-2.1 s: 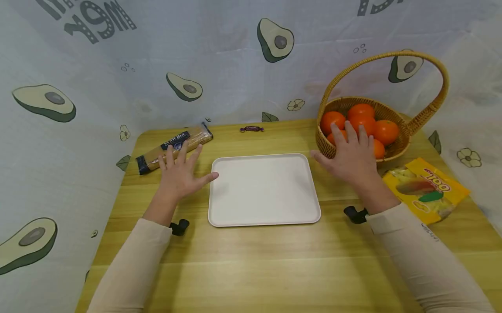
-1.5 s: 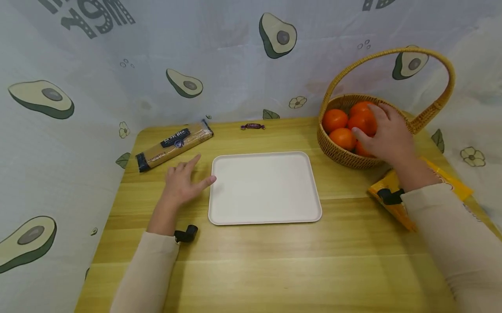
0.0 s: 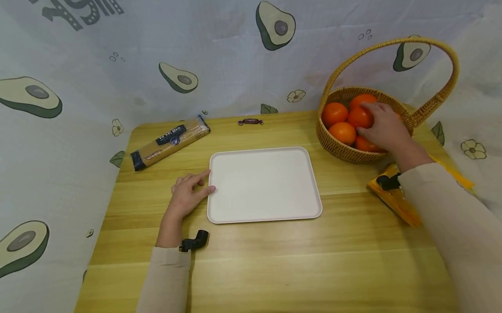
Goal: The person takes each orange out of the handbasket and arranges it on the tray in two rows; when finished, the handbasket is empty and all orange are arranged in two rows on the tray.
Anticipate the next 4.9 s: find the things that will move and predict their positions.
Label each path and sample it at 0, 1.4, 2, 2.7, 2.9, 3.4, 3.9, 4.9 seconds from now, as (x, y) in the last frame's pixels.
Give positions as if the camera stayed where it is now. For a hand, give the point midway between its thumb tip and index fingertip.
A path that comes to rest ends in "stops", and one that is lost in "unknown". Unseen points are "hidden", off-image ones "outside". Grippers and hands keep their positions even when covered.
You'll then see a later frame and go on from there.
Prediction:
orange: (361, 118) (360, 109) (326, 126) (278, 156) (265, 156) (240, 154) (222, 158) (219, 157)
right hand: (372, 114) (372, 104) (333, 125) (279, 154) (266, 154) (247, 144) (227, 153) (225, 155)

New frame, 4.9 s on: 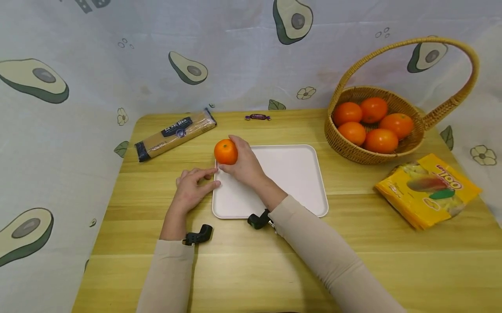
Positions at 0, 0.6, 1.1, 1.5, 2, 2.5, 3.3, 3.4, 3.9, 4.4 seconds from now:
right hand: (233, 151) (252, 147) (315, 136) (364, 120) (361, 118) (357, 121) stops

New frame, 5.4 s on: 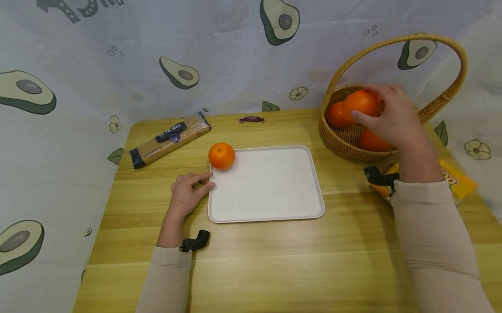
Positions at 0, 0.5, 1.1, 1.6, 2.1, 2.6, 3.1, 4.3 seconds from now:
orange: (361, 107) (355, 115) (301, 152) (271, 156) (264, 154) stops
right hand: (372, 98) (363, 108) (306, 150) (275, 155) (268, 150) (269, 149) (270, 147) (312, 141)

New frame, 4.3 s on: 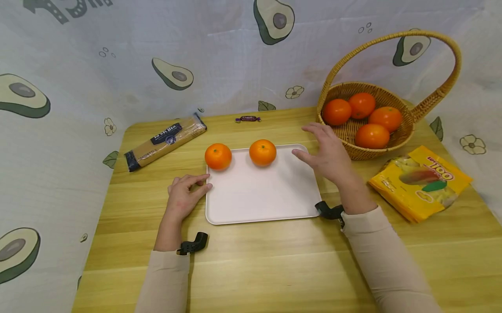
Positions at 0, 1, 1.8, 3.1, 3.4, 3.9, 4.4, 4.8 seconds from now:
orange: (372, 136) (372, 136) (372, 136) (370, 137) (371, 135) (381, 125) (362, 130) (330, 153)
right hand: (308, 140) (385, 130) (383, 134) (378, 135) (378, 131) (389, 121) (369, 127) (333, 153)

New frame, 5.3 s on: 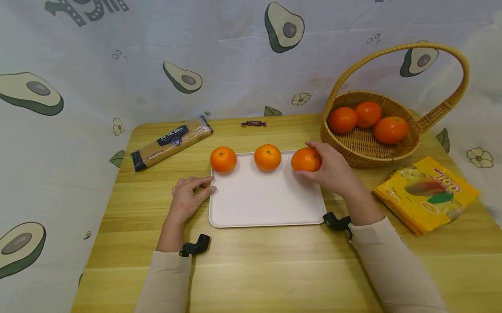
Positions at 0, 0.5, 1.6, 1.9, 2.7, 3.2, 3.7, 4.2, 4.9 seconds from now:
right hand: (312, 159) (308, 158) (310, 153) (312, 153) (360, 132) (395, 125) (406, 117) (399, 119) (394, 123)

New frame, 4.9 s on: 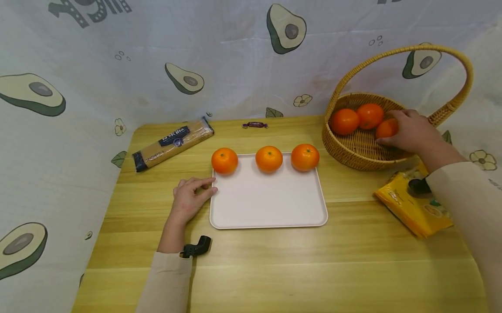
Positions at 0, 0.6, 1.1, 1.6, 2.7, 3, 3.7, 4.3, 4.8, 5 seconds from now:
orange: (389, 130) (388, 130) (387, 130) (387, 130) (387, 122) (372, 124) (322, 165) (280, 208) (240, 211) (230, 209)
right hand: (396, 125) (396, 128) (396, 129) (397, 129) (395, 121) (378, 125) (326, 171) (284, 212) (244, 216) (232, 214)

